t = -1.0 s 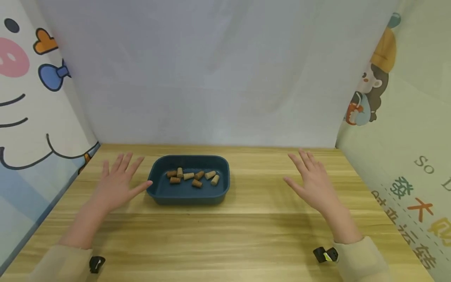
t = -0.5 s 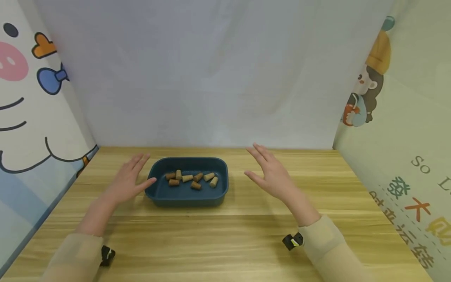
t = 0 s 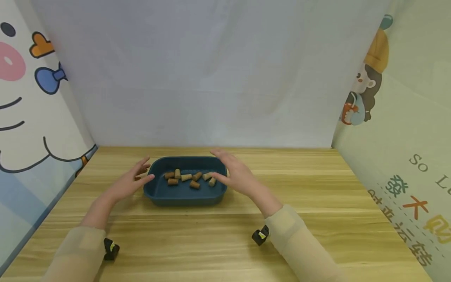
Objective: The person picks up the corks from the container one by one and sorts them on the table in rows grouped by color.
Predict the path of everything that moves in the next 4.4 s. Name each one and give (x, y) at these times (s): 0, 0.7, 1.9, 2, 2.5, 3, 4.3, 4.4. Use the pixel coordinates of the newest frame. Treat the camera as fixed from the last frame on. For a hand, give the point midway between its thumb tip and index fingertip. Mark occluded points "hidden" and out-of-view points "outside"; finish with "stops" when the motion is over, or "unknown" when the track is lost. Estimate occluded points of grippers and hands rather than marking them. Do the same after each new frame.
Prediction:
dark brown cork: (195, 185) (195, 185) (194, 185) (194, 185) (194, 184) (200, 174) (230, 163) (233, 163)
right hand: (209, 162) (192, 175) (193, 183) (193, 184) (192, 182) (199, 173) (228, 161) (231, 161)

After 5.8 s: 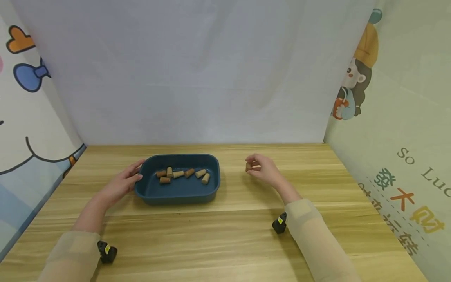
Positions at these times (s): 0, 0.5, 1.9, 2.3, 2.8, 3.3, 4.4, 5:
right hand: (243, 165) (241, 164) (241, 168) (242, 167) (239, 159) (223, 159) (192, 165) (189, 168)

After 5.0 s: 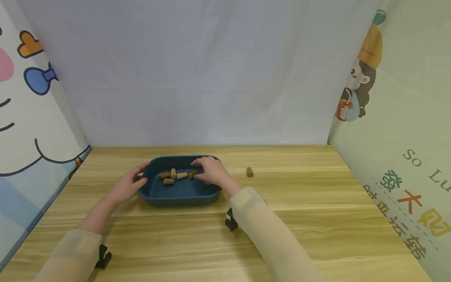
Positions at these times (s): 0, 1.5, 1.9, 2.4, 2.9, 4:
dark brown cork: (192, 175) (193, 174) (194, 174) (192, 172) (197, 170) (236, 167)
right hand: (192, 169) (191, 177) (190, 177) (191, 172) (195, 167) (231, 165)

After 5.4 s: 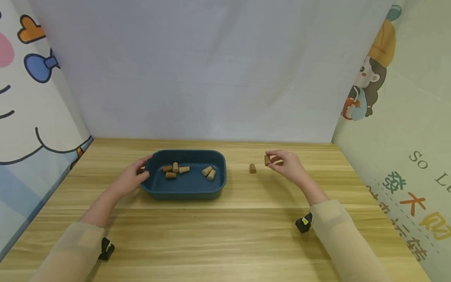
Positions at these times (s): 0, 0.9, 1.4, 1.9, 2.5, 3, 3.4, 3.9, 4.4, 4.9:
dark brown cork: (267, 160) (265, 166) stops
right hand: (262, 158) (261, 163) (260, 166) (260, 166) (262, 162) (254, 159) (241, 159) (220, 161) (200, 159) (180, 164)

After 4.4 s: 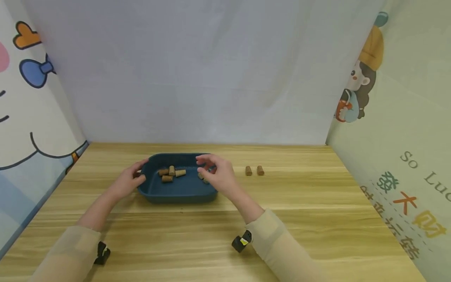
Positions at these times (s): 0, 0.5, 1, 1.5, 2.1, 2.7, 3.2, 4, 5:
dark brown cork: (167, 179) (167, 179) (167, 179) (167, 179) (166, 179) (170, 184) (174, 179) (179, 166) (198, 158)
right hand: (196, 162) (176, 167) (166, 169) (166, 173) (164, 176) (169, 182) (172, 176) (178, 164) (194, 157)

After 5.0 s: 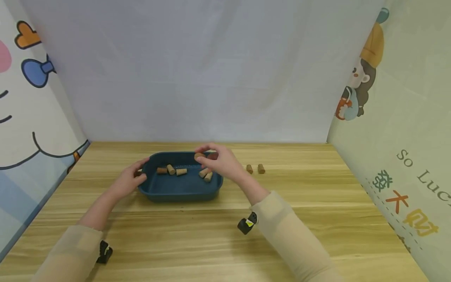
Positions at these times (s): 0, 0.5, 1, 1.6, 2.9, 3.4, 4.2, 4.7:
dark brown cork: (199, 156) (219, 154) (240, 154) (264, 155) (276, 158) (273, 162) (271, 167) (271, 167)
right hand: (195, 155) (214, 154) (234, 153) (258, 154) (270, 157) (268, 161) (266, 165) (265, 165)

